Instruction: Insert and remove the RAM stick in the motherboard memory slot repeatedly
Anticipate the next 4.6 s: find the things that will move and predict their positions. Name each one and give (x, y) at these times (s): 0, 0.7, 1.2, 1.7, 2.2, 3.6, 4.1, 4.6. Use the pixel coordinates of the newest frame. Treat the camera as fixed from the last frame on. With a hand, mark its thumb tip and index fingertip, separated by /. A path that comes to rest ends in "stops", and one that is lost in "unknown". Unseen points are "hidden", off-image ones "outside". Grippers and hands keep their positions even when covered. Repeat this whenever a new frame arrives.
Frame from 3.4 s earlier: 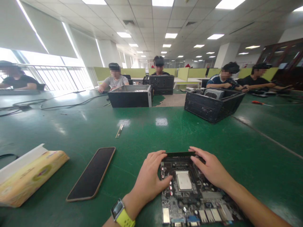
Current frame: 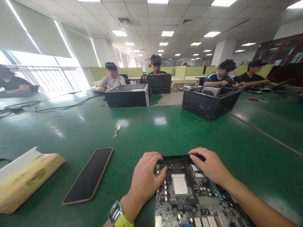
black motherboard: (196, 194) (196, 192) (224, 142) (193, 189) (196, 197) (195, 194) (218, 143) (198, 187)
dark green RAM stick: (176, 158) (174, 158) (207, 127) (171, 159) (176, 159) (174, 160) (201, 129) (175, 156)
left hand: (163, 168)/(164, 163) (156, 160)/(157, 159) (158, 160)/(160, 160) (162, 170)/(161, 164) (156, 167)/(162, 163) (156, 163)/(160, 164) (157, 165)/(162, 162) (162, 170)/(164, 164)
right hand: (192, 156)/(189, 156) (145, 225)/(161, 220) (206, 153)/(204, 155) (193, 153)/(189, 144) (193, 157)/(189, 160) (157, 221)/(157, 218) (201, 155)/(200, 157) (191, 160)/(186, 155)

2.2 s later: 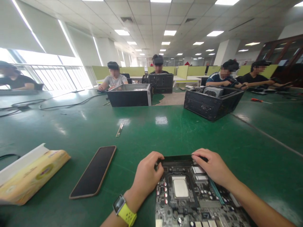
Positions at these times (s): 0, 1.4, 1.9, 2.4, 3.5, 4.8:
black motherboard: (196, 195) (196, 192) (219, 143) (199, 186) (199, 187) (199, 181)
dark green RAM stick: (178, 158) (176, 159) (202, 129) (177, 154) stops
left hand: (158, 165)/(164, 162) (159, 161)/(163, 162) (159, 163)/(164, 161) (164, 168)/(166, 163) stops
right hand: (194, 157)/(191, 160) (159, 216)/(159, 214) (202, 154)/(201, 157) (193, 159)/(188, 155) (196, 152)/(192, 153) unknown

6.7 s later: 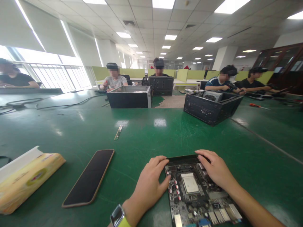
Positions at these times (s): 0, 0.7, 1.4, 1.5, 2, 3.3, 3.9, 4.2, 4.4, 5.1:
black motherboard: (205, 190) (218, 151) (203, 196) (203, 196) (203, 196) (207, 179) (201, 194) (200, 197) stops
dark green RAM stick: (182, 158) (199, 136) (179, 163) (180, 162) (179, 161) (185, 153) (180, 162) stops
left hand: (167, 176)/(171, 163) (161, 168)/(165, 165) (164, 175)/(167, 172) (164, 175)/(168, 172) (165, 174)/(168, 171) (164, 170)/(166, 173) (164, 170)/(166, 172) (165, 171)/(169, 171) (165, 170)/(169, 169) (164, 170)/(169, 168)
right hand: (200, 155)/(196, 152) (202, 165)/(201, 169) (197, 159)/(194, 154) (197, 160)/(193, 156) (197, 159)/(193, 155) (181, 199)/(181, 201) (194, 174)/(187, 170) (196, 162)/(193, 161) stops

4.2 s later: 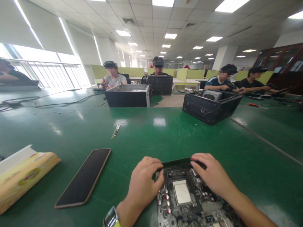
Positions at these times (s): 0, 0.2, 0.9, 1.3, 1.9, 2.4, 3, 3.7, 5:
right hand: (194, 162)/(191, 160) (194, 161)/(191, 161) (194, 161)/(191, 161) (194, 160)/(191, 160) (194, 161)/(191, 160) (184, 184)/(183, 181) (191, 167)/(187, 167) (191, 166)/(188, 162) (192, 166)/(189, 161)

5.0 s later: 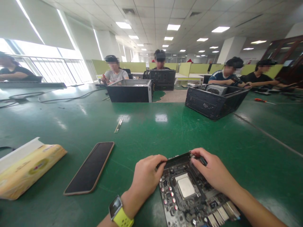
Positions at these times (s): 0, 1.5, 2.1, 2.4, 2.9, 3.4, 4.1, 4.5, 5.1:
left hand: (164, 164)/(167, 164) (160, 168)/(168, 160) (161, 169)/(168, 161) (162, 169)/(168, 161) (162, 169)/(168, 163) (158, 166)/(165, 158) (156, 163)/(162, 159) (160, 166)/(165, 163) (157, 165)/(165, 157)
right hand: (195, 160)/(191, 155) (194, 157)/(188, 152) (194, 157)/(188, 151) (194, 158)/(188, 152) (194, 158)/(188, 152) (194, 155)/(189, 154) stops

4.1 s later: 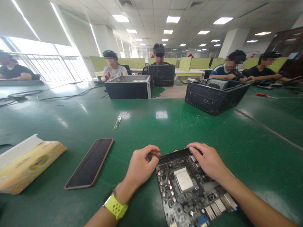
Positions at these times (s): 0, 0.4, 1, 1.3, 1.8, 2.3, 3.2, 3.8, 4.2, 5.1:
left hand: (154, 158)/(161, 154) (158, 161)/(164, 158) (155, 160)/(163, 153) (156, 160)/(163, 153) (157, 163)/(164, 158) (156, 162)/(161, 161) (157, 162)/(164, 157) (154, 153)/(157, 154) (152, 153)/(156, 153) (161, 162)/(163, 152)

